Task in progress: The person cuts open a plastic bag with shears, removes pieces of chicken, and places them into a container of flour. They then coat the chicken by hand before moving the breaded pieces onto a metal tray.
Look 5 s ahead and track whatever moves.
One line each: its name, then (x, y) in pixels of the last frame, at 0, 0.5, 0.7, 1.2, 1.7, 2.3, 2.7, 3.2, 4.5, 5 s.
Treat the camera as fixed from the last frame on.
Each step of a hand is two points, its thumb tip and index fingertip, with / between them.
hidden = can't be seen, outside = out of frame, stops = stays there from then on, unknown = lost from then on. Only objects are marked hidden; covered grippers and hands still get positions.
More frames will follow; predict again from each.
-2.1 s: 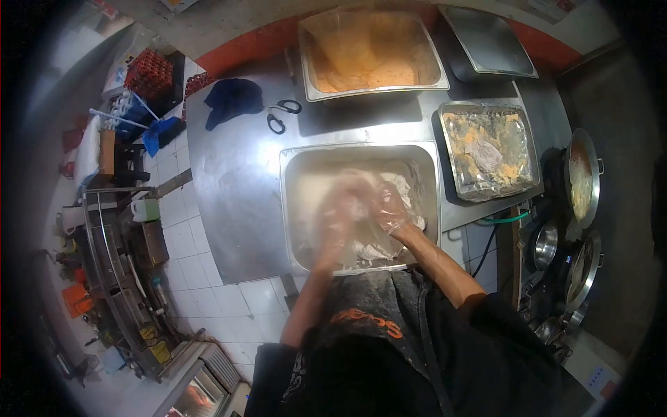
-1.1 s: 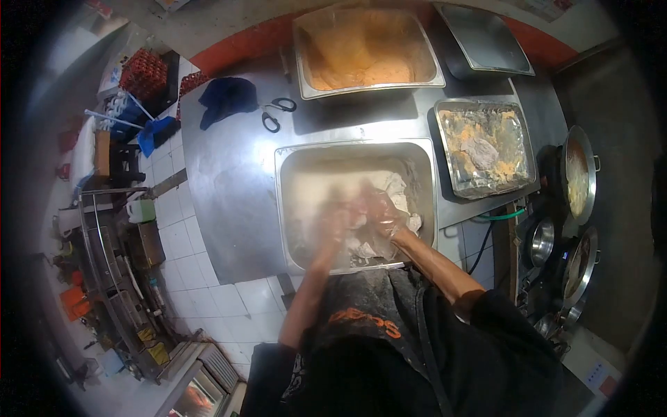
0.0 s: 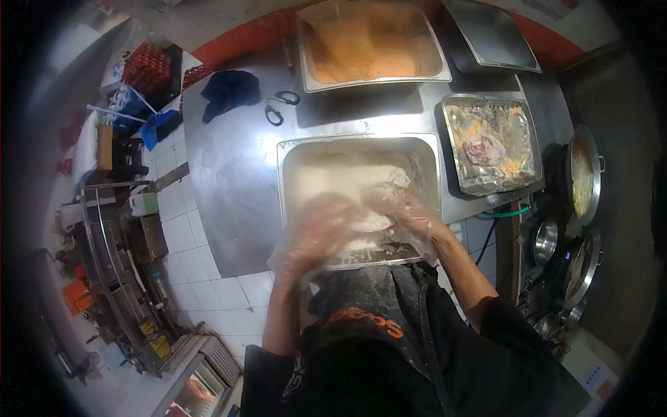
floured chicken piece: (371, 219) (355, 204) (356, 209) (358, 225) (374, 228) (486, 167) (498, 178) stops
floured chicken piece: hidden hidden hidden hidden hidden hidden hidden (350, 199) (357, 214) (376, 216)
left hand: (358, 231)/(359, 210) (336, 190)/(325, 176) (337, 195)/(336, 187) (341, 191)/(336, 189) (347, 205)/(347, 185) (332, 223)/(325, 209) (324, 225)/(316, 209) (335, 195)/(333, 182) (340, 188)/(329, 179) (348, 198)/(345, 184)
right hand: (371, 202)/(382, 184) (366, 189)/(368, 182) (359, 186)/(369, 172) (355, 184)/(356, 200) (365, 194)/(362, 178) (483, 147)/(490, 142) (367, 198)/(369, 186) (354, 202)/(355, 180) (358, 185)/(353, 169) (372, 188)/(363, 169)

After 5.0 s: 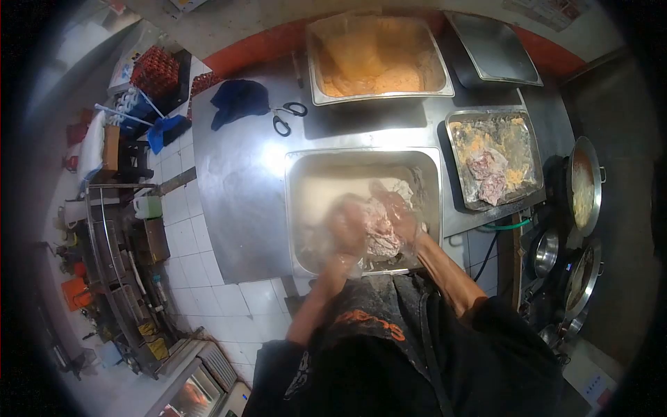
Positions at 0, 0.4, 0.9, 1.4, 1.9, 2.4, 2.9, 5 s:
floured chicken piece: (379, 226) (457, 195) (488, 172) stops
floured chicken piece: hidden hidden hidden (348, 209) (356, 212) (356, 190) (341, 188) (411, 200)
left hand: (352, 209)/(350, 195) (335, 200)/(343, 187) (348, 238)/(345, 214) (338, 217)/(325, 193) (359, 208)/(346, 181) (343, 192)/(342, 177) (343, 185)/(336, 176) (367, 191)/(353, 166)
right hand: (375, 200)/(368, 181) (472, 162)/(454, 178) (471, 161)/(473, 153) (349, 212)/(357, 191) (361, 193)/(363, 176) (363, 187)/(369, 175) (353, 204)/(358, 181) (431, 187)/(427, 172)

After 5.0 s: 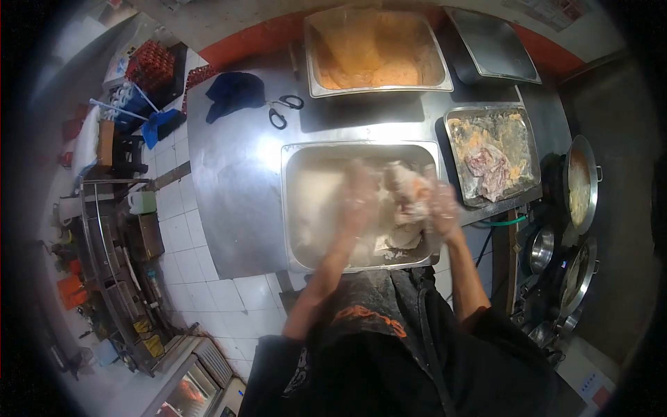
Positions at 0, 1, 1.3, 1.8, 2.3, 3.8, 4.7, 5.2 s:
floured chicken piece: (409, 194) (489, 174) (489, 174) (489, 174) (489, 174) hidden hidden hidden
floured chicken piece: hidden (389, 211) (383, 203) (372, 202) (366, 187) (491, 165) stops
floured chicken piece: hidden hidden hidden hidden hidden hidden (369, 183) (375, 202)
left hand: (364, 185)/(350, 160) (377, 228)/(381, 213) (367, 210)/(363, 184) (360, 193)/(348, 173) (355, 182)/(354, 171) (394, 222)/(385, 198) (351, 182)/(357, 179) (361, 201)/(360, 191)
right hand: (429, 182)/(425, 167) (382, 203)/(384, 194) (384, 196)/(378, 185) (374, 177)/(369, 168) (363, 183)/(370, 174) (451, 162)/(447, 156) (375, 197)/(377, 172) (389, 205)/(380, 189)

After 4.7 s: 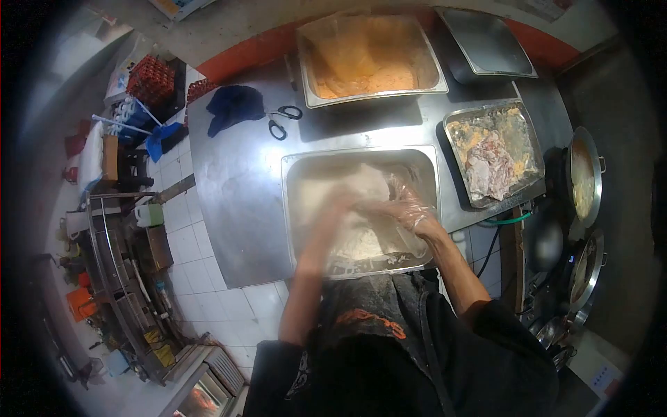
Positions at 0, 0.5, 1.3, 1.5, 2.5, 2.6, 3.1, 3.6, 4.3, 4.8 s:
floured chicken piece: (368, 190) (375, 208) (365, 186) (362, 186) (435, 169) (479, 162) (488, 167) stops
floured chicken piece: hidden hidden hidden hidden hidden hidden hidden (375, 189) (373, 189) (375, 204)
left hand: (350, 190)/(357, 186) (360, 207)/(360, 198) (354, 205)/(351, 187) (355, 191)/(342, 180) (356, 197)/(344, 178) (348, 202)/(339, 183) (394, 227)/(384, 199) (354, 194)/(355, 182) (369, 198)/(365, 183) (363, 198)/(360, 180)
right hand: (374, 203)/(376, 178) (389, 210)/(380, 195) (372, 194)/(377, 184) (371, 186)/(373, 183) (445, 165)/(442, 162) (496, 152)/(481, 151) (483, 155)/(485, 151) (383, 194)/(380, 175) (383, 175)/(388, 175) (379, 181)/(383, 179)

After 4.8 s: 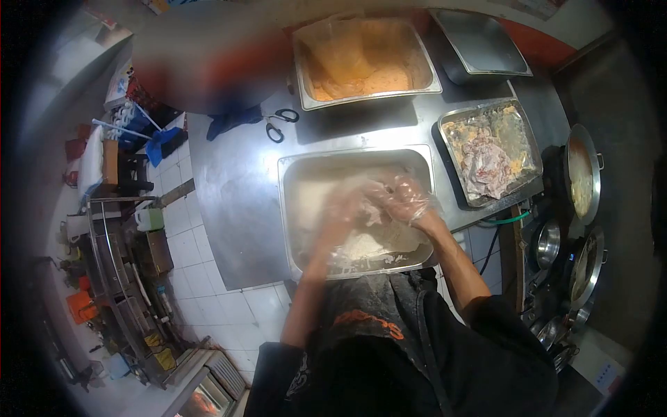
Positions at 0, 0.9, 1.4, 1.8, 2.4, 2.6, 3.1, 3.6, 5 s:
floured chicken piece: (370, 203) (376, 219) (406, 207) (484, 165) stops
floured chicken piece: hidden hidden hidden hidden (364, 222) (359, 209) (359, 207) (358, 197) (373, 188)
left hand: (358, 198)/(356, 180) (359, 203)/(336, 188) (374, 200)/(372, 184) (325, 224)/(323, 209) (360, 214)/(356, 200) (356, 197)/(348, 195) (344, 201)/(339, 184) (353, 191)/(355, 178) (370, 201)/(362, 191)
right hand: (373, 180)/(378, 179) (367, 193)/(365, 179) (420, 182)/(412, 184) (510, 166)/(511, 167) (385, 198)/(388, 180) (360, 194)/(365, 188) (363, 201)/(362, 182) (361, 205)/(370, 171) (374, 199)/(377, 189)

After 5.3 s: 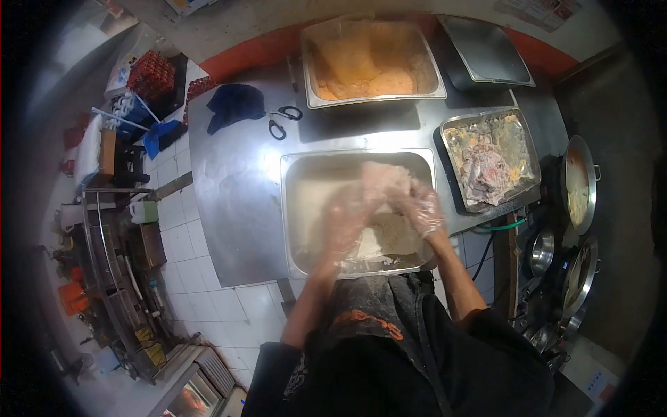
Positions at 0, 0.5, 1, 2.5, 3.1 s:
floured chicken piece: (385, 185) (487, 168) stops
left hand: (373, 206)/(364, 189) (364, 247)/(351, 217) (362, 234)/(345, 213) (365, 217)/(355, 197) (357, 220)/(352, 200)
right hand: (392, 192)/(397, 186) (492, 178)/(498, 171) (366, 238)/(361, 219) (379, 207)/(388, 197) (366, 220)/(377, 204)

